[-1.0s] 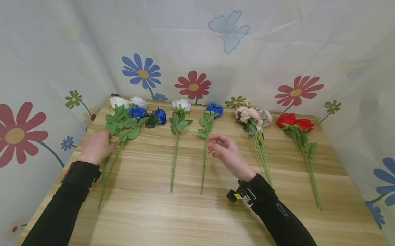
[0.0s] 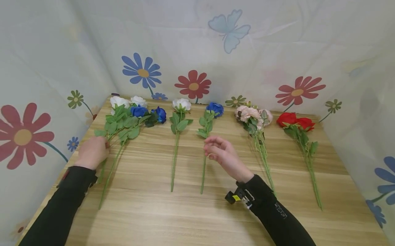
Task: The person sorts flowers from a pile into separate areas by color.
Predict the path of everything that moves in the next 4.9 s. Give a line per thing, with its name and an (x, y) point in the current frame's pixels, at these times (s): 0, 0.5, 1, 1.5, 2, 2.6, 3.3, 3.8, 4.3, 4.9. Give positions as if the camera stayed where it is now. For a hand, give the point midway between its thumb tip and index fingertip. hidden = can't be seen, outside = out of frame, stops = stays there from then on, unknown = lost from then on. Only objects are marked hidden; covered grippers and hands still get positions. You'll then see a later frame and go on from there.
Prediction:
blue rose with dark leaves and thin stem: (144, 122) (139, 118) (152, 111) (178, 110) (190, 112) (195, 115) (206, 119) (208, 130) stops
left hand: (113, 150) (118, 146) (142, 142) (172, 143) (193, 143) (202, 142) (195, 138) (171, 136) (158, 137) (145, 138)
right hand: (208, 144) (208, 146) (207, 149) (199, 160) (192, 170) (199, 168) (209, 171) (214, 175) stops

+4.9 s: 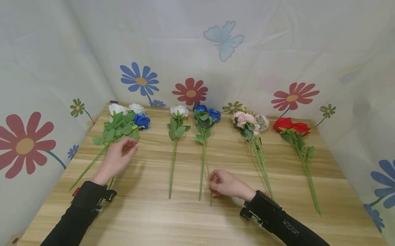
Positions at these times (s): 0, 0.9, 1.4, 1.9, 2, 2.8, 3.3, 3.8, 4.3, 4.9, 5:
white rose with broad leaves: (114, 139) (114, 139) (114, 139) (114, 139) (114, 139) (114, 138) (115, 138) (114, 137) (111, 134) (123, 126) (128, 126)
left hand: (143, 144) (122, 146) (110, 150) (106, 150) (106, 151) (106, 153) (106, 154) (107, 151) (103, 150) (121, 145) (127, 145)
right hand: (212, 181) (221, 159) (224, 149) (223, 149) (223, 149) (224, 151) (223, 152) (222, 153) stops

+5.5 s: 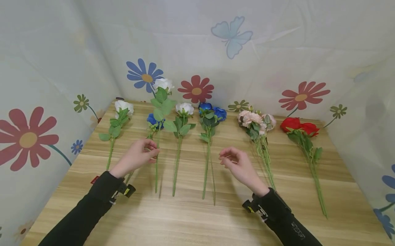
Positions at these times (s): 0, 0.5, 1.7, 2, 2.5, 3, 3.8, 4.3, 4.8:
white rose with broad leaves: (159, 133) (174, 138) (176, 145) (175, 145) (172, 142) stops
blue rose with light green stem: (150, 137) (150, 137) (150, 137) (150, 137) (150, 137) (150, 137) (150, 137) (150, 137) (138, 158)
left hand: (163, 149) (180, 153) (182, 157) (181, 157) (178, 153) (165, 148) (137, 159) (141, 165) (140, 165)
right hand: (223, 156) (222, 156) (220, 159) (220, 159) (220, 159) (224, 156) (230, 149) (228, 151) (227, 152)

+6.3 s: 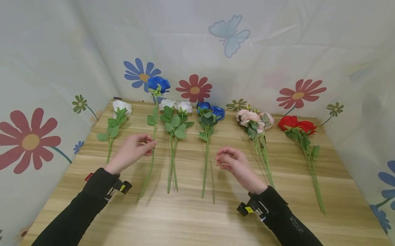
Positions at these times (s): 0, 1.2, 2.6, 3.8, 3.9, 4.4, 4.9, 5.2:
blue rose with light green stem: (154, 135) (186, 129) (210, 135) (212, 147) stops
left hand: (161, 143) (193, 137) (196, 141) (173, 140) (173, 140) (170, 141) (166, 143) (161, 143)
right hand: (220, 154) (203, 161) (209, 167) (211, 177) (211, 176) (214, 171) (218, 167) (223, 161)

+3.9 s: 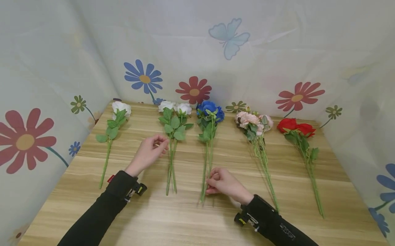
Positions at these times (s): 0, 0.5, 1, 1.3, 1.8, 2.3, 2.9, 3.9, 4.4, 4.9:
left hand: (172, 141) (169, 142) (165, 145) (160, 144) (140, 143) (120, 142) (115, 151) (109, 155) (109, 156) (116, 153)
right hand: (210, 178) (214, 173) (218, 169) (222, 163) (232, 155) (247, 150) (238, 143) (212, 146) (210, 149) (217, 152)

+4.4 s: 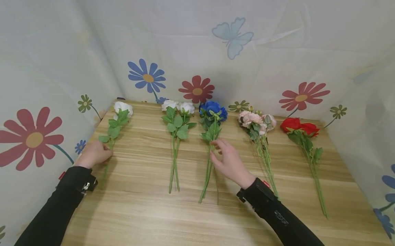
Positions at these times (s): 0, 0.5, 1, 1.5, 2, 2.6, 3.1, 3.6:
white rose with green stem: (112, 142) (116, 141) (128, 139) (149, 135) (169, 136) (175, 143) (175, 144) hidden
left hand: (113, 154) (120, 152) (133, 148) (154, 145) (173, 148) (179, 154) (180, 156) unknown
right hand: (213, 147) (219, 151) (228, 151) (232, 151) stops

